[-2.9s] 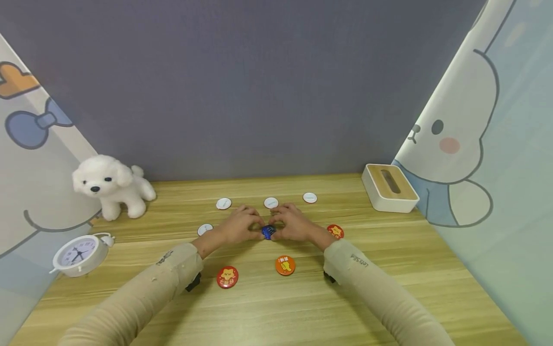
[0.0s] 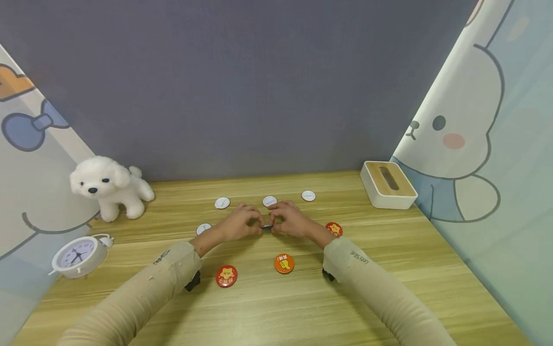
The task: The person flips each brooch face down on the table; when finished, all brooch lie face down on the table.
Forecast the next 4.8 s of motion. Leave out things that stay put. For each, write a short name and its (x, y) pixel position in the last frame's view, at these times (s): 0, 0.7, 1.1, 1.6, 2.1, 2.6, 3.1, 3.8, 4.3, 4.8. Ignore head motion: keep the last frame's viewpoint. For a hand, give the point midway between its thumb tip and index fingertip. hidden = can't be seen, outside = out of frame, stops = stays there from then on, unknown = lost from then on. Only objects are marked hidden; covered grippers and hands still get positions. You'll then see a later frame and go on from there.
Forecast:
left hand: (261, 233) (261, 237) (261, 236) (260, 238) (258, 231) (239, 231) (216, 252) (214, 280) (217, 282) (216, 284)
right hand: (270, 232) (271, 236) (270, 237) (270, 237) (271, 233) (259, 231) (240, 251) (225, 274) (220, 283) (221, 281)

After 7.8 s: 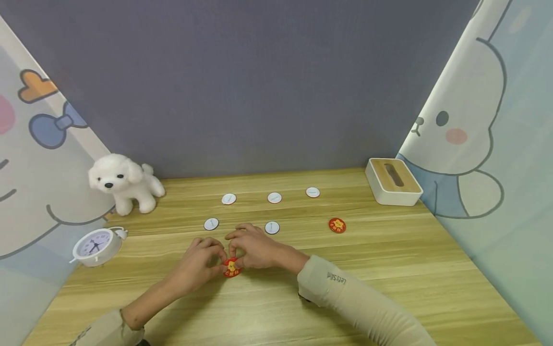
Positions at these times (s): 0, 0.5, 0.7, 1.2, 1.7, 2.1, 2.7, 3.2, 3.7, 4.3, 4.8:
left hand: (221, 273) (222, 274) (223, 274) (225, 278) (223, 281) (223, 280) (235, 260) (263, 252) (277, 256) (280, 261) (281, 262)

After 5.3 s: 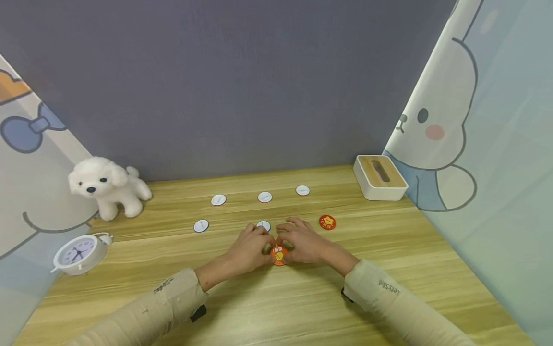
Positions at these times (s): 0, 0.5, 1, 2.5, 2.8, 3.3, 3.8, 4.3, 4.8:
left hand: (273, 260) (274, 260) (274, 259) (272, 268) (272, 268) (275, 259) (294, 246) (312, 238) (318, 229)
right hand: (279, 260) (280, 259) (282, 256) (281, 271) (281, 270) (288, 252) (304, 242) (328, 235) (339, 229)

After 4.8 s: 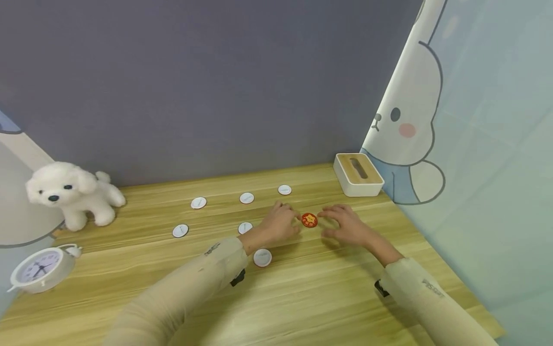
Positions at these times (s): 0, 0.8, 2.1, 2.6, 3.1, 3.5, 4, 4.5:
left hand: (301, 228) (305, 222) (305, 222) (305, 222) (307, 219) (308, 218) (308, 221) (305, 230)

